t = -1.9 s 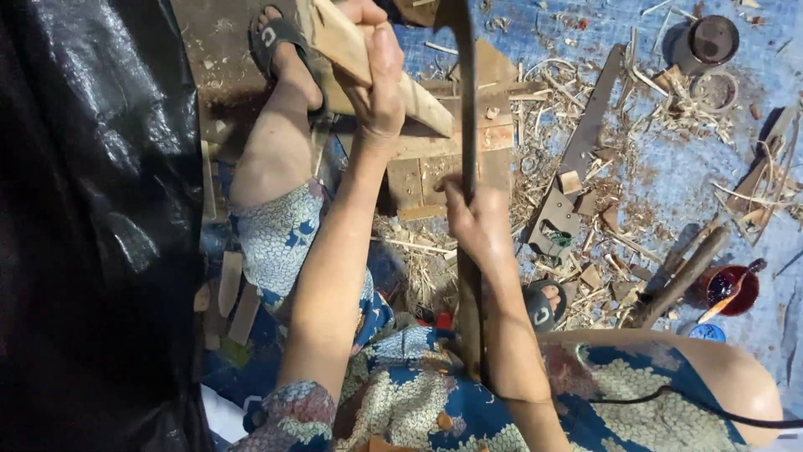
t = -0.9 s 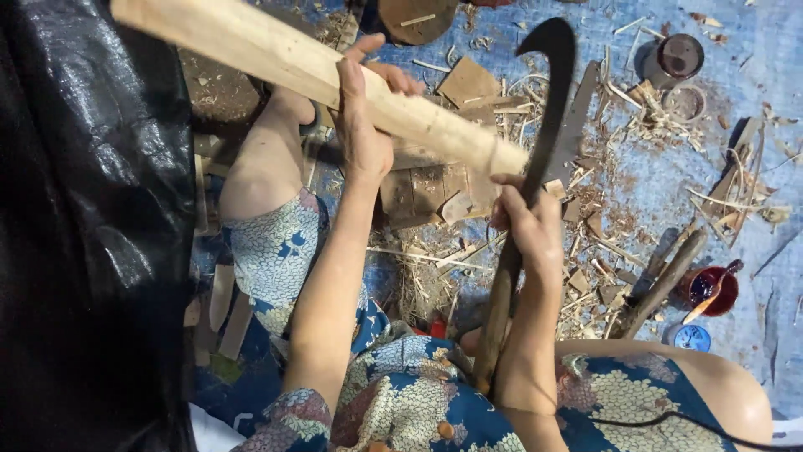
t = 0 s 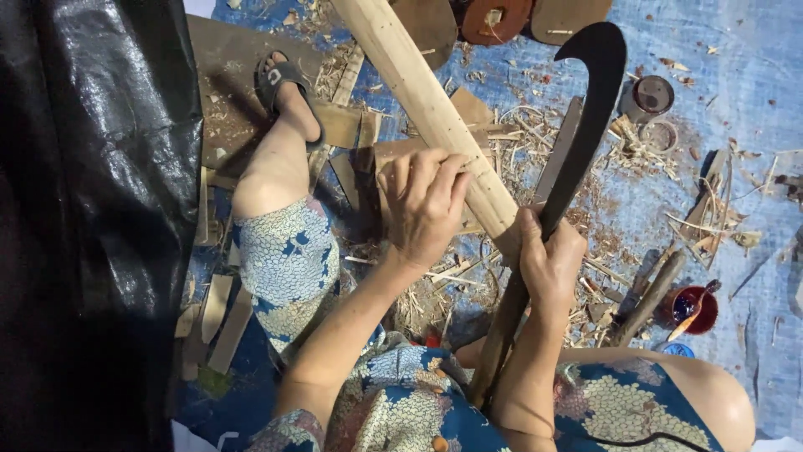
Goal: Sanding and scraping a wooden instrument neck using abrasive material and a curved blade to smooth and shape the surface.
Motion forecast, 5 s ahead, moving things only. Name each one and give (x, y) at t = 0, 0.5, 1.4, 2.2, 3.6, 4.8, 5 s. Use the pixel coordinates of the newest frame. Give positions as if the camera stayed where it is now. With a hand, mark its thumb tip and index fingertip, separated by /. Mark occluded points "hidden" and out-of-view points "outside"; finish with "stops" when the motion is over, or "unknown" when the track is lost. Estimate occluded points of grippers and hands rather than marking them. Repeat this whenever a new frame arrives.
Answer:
long pale wooden neck piece: (427, 113) (429, 117) (394, 110) (279, 152) (352, 117) (348, 105) (361, 108)
long-handled hooked blade: (550, 216) (550, 225) (521, 213) (433, 228) (437, 224) (434, 210) (425, 217)
left hand: (477, 169)/(467, 159) (462, 159)/(468, 167) (377, 74)/(398, 27) (293, 117)/(321, 125) (355, 94)/(352, 87) (352, 77)/(356, 89) (365, 83)/(367, 84)
right hand: (530, 210)/(521, 225) (532, 211)/(520, 229) (500, 211)/(497, 209) (425, 231)/(418, 208) (433, 217)/(428, 211) (423, 216)/(413, 210) (417, 213)/(409, 209)

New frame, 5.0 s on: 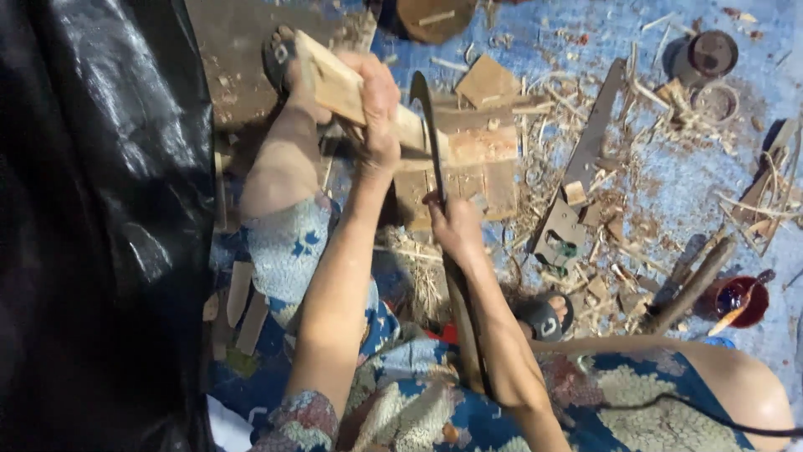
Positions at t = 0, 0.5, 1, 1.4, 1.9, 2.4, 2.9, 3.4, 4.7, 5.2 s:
long-handled hooked blade: (444, 207) (464, 197) (453, 198) (443, 204) (442, 216) (447, 208) (462, 202) (458, 198) (442, 213) (447, 206)
left hand: (375, 77)/(378, 77) (390, 80)/(392, 70) (377, 87)/(379, 86) (377, 88)/(377, 81) (396, 93)/(395, 81) (397, 96)/(398, 78) (394, 92)/(395, 78) (390, 84)/(388, 72) (394, 77)/(395, 65) (383, 75)/(386, 62)

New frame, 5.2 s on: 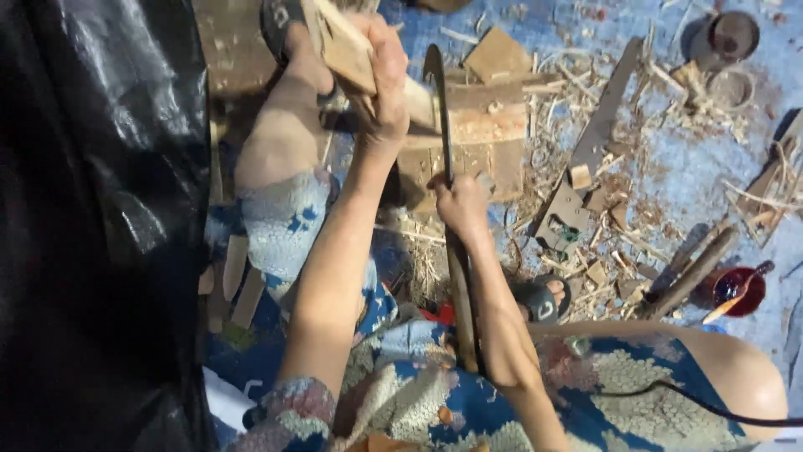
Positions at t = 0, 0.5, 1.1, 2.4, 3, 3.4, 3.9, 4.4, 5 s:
long pale wooden neck piece: (373, 69) (384, 77) (375, 66) (358, 77) (329, 79) (317, 84) (328, 88) (362, 120) (368, 142)
long-handled hooked blade: (449, 188) (460, 177) (448, 181) (542, 221) (512, 197) stops
small piece of sandpaper: hidden hidden hidden (478, 188) (478, 188) (483, 185) (487, 164) (491, 158) (472, 144)
left hand: (387, 45)/(391, 31) (397, 50)/(402, 40) (389, 58)/(391, 53) (365, 53)/(365, 26) (328, 58)/(354, 30) (289, 57)/(321, 40) (314, 62)/(339, 51) (353, 100)/(361, 81) (304, 134)/(316, 105)
right hand: (443, 184)/(434, 183) (449, 183)/(441, 184) (436, 184)/(428, 186) (542, 201)/(574, 167) (464, 192)/(478, 167) (487, 187)/(484, 173) (492, 170)/(501, 161) (481, 155)/(481, 149) (472, 148)/(467, 131)

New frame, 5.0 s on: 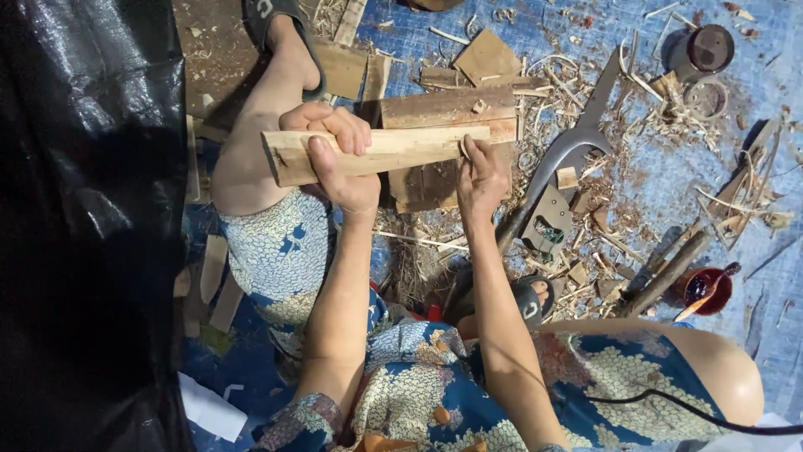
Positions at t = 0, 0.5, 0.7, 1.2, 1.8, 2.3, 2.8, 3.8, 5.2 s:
long pale wooden neck piece: (376, 151) (382, 155) stops
small piece of sandpaper: (467, 151) (459, 152) (447, 154) (470, 148) (472, 147) (447, 147) (467, 141) (470, 140) (449, 155)
left hand: (310, 140)/(322, 109) (327, 142)/(335, 115) (330, 142)/(338, 115) (329, 148)/(344, 125) (323, 147)/(339, 124) (328, 147)/(345, 132) (324, 143)/(340, 127) (328, 144)/(342, 134) (318, 159)/(333, 148)
right hand: (467, 156)/(464, 138) (462, 157)/(456, 141) (456, 165)/(444, 144) (475, 158)/(464, 138) (472, 157)/(461, 142) (458, 158)/(443, 135) (474, 152)/(458, 128) (478, 147)/(460, 124) (454, 181)/(446, 140)

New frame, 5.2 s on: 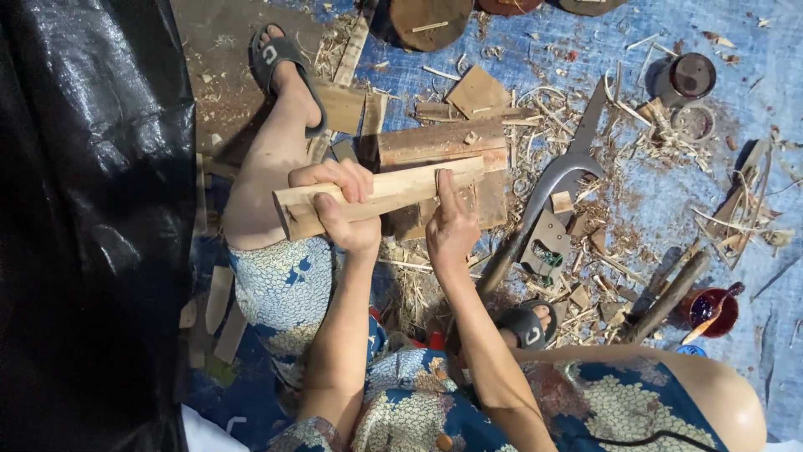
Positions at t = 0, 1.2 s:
right hand: (448, 207)/(439, 169) (443, 189)/(440, 167)

